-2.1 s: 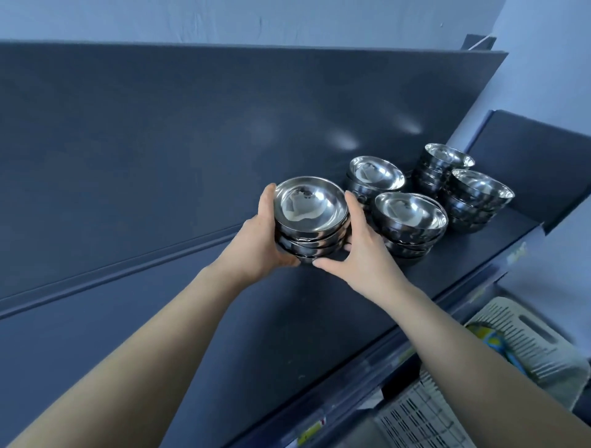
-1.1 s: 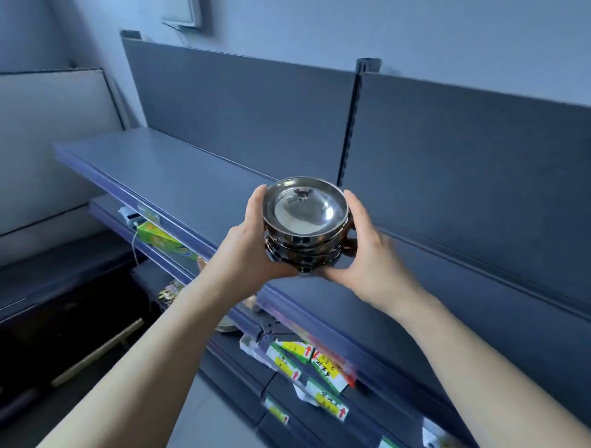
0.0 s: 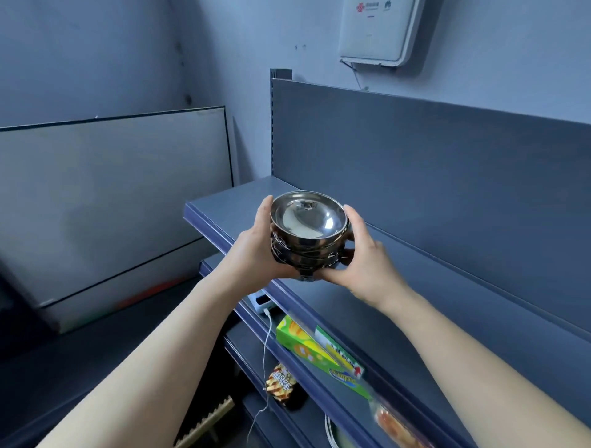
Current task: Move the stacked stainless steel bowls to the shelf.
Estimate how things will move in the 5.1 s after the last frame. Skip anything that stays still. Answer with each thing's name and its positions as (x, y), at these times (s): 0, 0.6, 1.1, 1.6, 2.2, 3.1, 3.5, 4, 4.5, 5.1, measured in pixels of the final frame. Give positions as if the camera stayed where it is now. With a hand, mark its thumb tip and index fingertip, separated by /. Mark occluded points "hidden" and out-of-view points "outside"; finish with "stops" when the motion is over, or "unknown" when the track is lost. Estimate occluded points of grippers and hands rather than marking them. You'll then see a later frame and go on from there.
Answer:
stack of stainless steel bowls: (308, 233) (291, 194) (295, 184) stops
left hand: (310, 272)/(275, 193) (277, 214)/(273, 167) (277, 199)/(277, 156) (290, 188)/(295, 177) (460, 318)/(473, 294) unknown
right hand: (311, 272)/(340, 204) (282, 215)/(306, 177) (279, 201)/(309, 170) (308, 199)/(329, 196) (488, 350)/(547, 351) unknown

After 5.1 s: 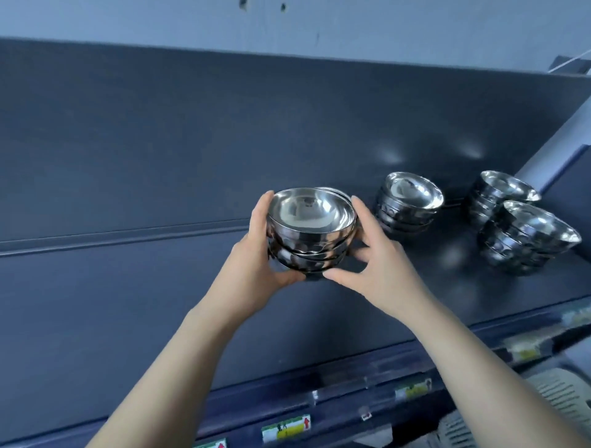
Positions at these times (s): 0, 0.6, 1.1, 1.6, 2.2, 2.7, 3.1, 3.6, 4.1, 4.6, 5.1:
stack of stainless steel bowls: (311, 231) outside outside outside hidden hidden hidden hidden hidden hidden hidden
left hand: (307, 276)/(274, 192) outside unknown
right hand: (323, 273)/(351, 195) outside outside outside unknown

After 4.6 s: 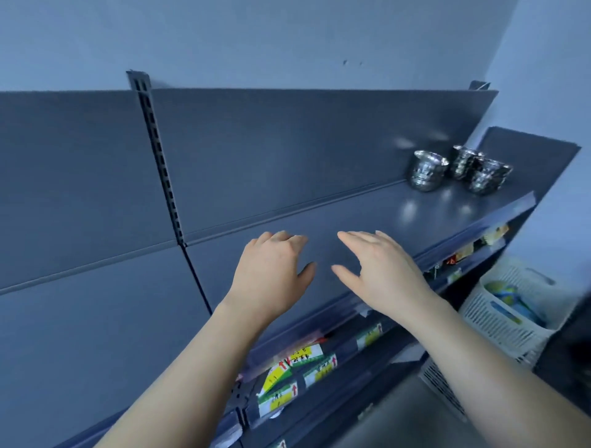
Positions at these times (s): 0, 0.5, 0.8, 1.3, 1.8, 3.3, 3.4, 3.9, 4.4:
stack of stainless steel bowls: (428, 171) (428, 171) (428, 171) (428, 171) (429, 168) (381, 170) (369, 175) (243, 241) (17, 294)
left hand: (315, 258)/(305, 237) (405, 194)/(398, 177) (432, 187)/(424, 174) (438, 181)/(426, 161) (431, 187)/(415, 152) (394, 195)/(363, 157) (384, 202)/(347, 162) (271, 279)/(181, 231) (71, 335)/outside
right hand: (333, 262)/(338, 229) (419, 200)/(426, 181) (449, 191)/(454, 175) (461, 182)/(465, 163) (440, 183)/(450, 156) (393, 194)/(385, 146) (381, 201)/(370, 150) (271, 277)/(236, 195) (78, 325)/(33, 231)

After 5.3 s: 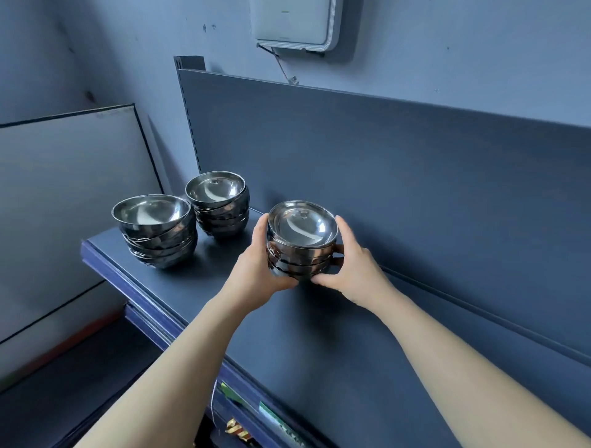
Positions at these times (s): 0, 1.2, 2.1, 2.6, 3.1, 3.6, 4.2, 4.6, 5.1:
left hand: (297, 281)/(276, 210) (417, 321)/(413, 293) unknown
right hand: (309, 278)/(335, 214) (473, 341)/(495, 310) unknown

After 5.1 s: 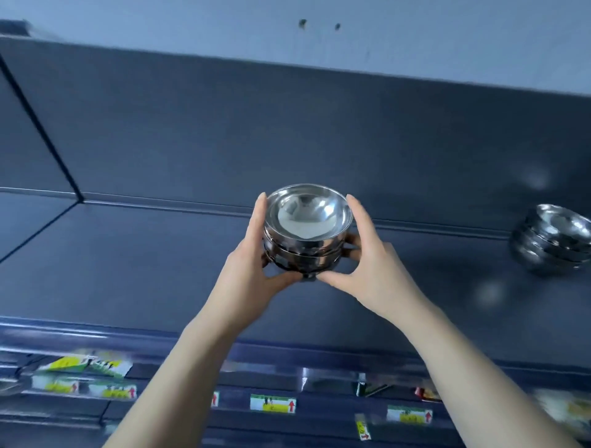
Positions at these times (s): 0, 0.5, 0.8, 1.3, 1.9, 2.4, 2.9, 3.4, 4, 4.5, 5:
stack of stainless steel bowls: (307, 231) outside outside outside outside outside outside stops
left hand: (304, 276)/(266, 192) outside outside outside outside outside outside outside (63, 278)/(99, 252) (303, 248)/(321, 224) (448, 241)/(450, 224)
right hand: (313, 276)/(347, 193) outside outside outside outside outside outside outside (85, 312)/(141, 274) (328, 272)/(370, 247) (482, 267)/(519, 247)

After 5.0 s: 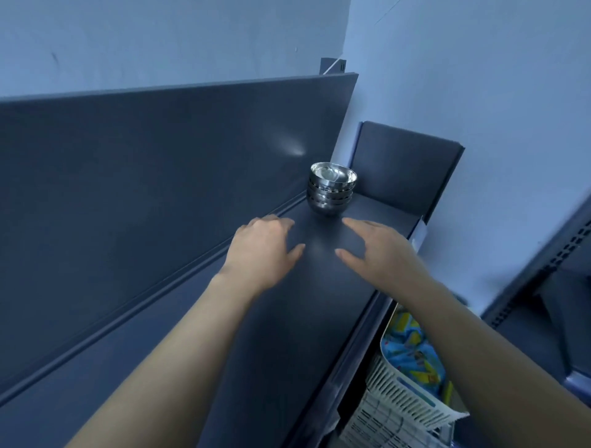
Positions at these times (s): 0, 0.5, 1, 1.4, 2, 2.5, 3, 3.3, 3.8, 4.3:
stack of stainless steel bowls: (331, 188) (331, 188) (325, 185) (269, 207) outside hidden hidden hidden hidden hidden
left hand: (304, 243)/(291, 225) (330, 216)/(307, 167) (328, 211)/(301, 165) (280, 242)/(232, 188) outside unknown
right hand: (338, 248)/(344, 215) (344, 209)/(354, 166) (333, 211)/(344, 166) (283, 242)/(294, 180) outside unknown

